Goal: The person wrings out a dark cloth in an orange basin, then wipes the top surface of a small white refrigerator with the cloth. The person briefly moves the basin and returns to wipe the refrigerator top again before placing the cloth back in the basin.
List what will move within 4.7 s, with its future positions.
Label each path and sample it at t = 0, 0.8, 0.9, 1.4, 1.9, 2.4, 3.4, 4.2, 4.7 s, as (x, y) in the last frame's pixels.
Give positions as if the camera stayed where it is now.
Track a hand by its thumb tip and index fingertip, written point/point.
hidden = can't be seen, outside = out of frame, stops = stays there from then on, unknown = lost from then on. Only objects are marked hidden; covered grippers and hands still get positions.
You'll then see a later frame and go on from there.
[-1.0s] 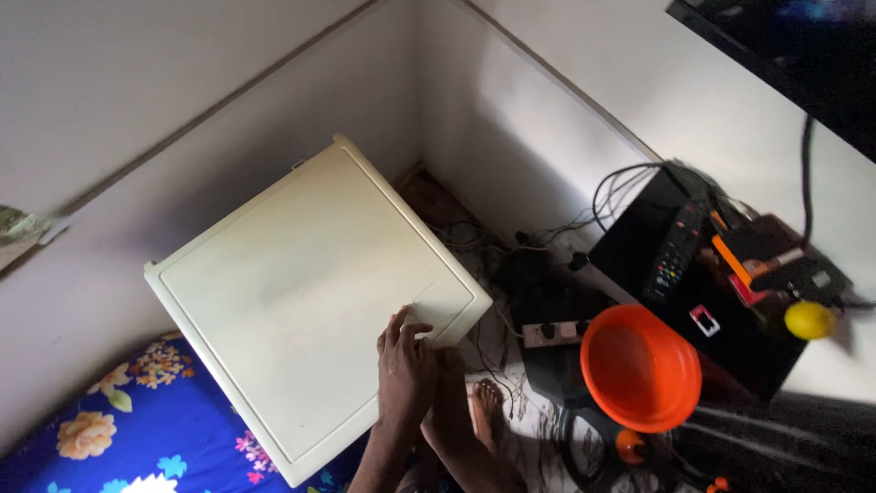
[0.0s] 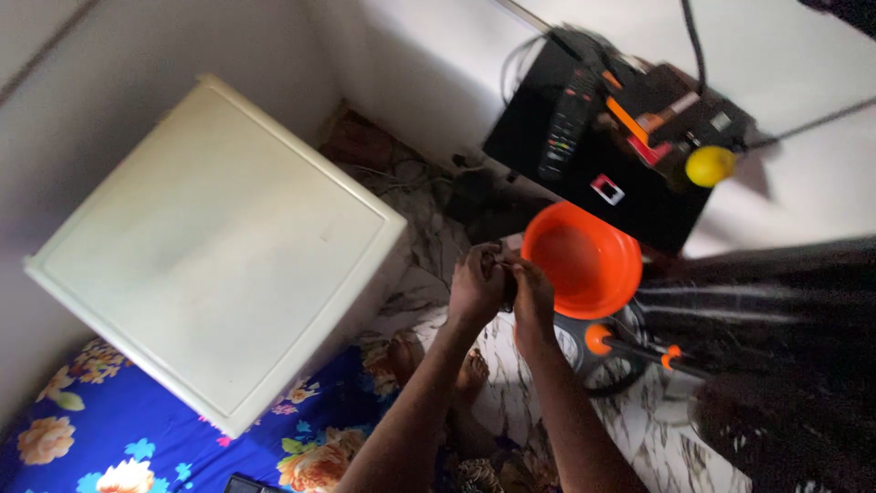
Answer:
orange plastic basin: (580, 260) (580, 260) (580, 260) (603, 271) (739, 366) outside hidden hidden hidden
dark cloth: (505, 279) (553, 295) (555, 296) (563, 305) (604, 351) (666, 452) outside outside outside
left hand: (496, 267)/(490, 249) (561, 287)/(547, 268) (564, 286)/(549, 267) (569, 300)/(564, 275) (593, 351)/(610, 331) (657, 402)/(701, 355) outside outside outside
right hand: (519, 267)/(508, 258) (563, 300)/(557, 300) (563, 299)/(556, 298) (560, 329)/(561, 325) (593, 401)/(589, 392) (637, 488)/(623, 459) outside outside outside

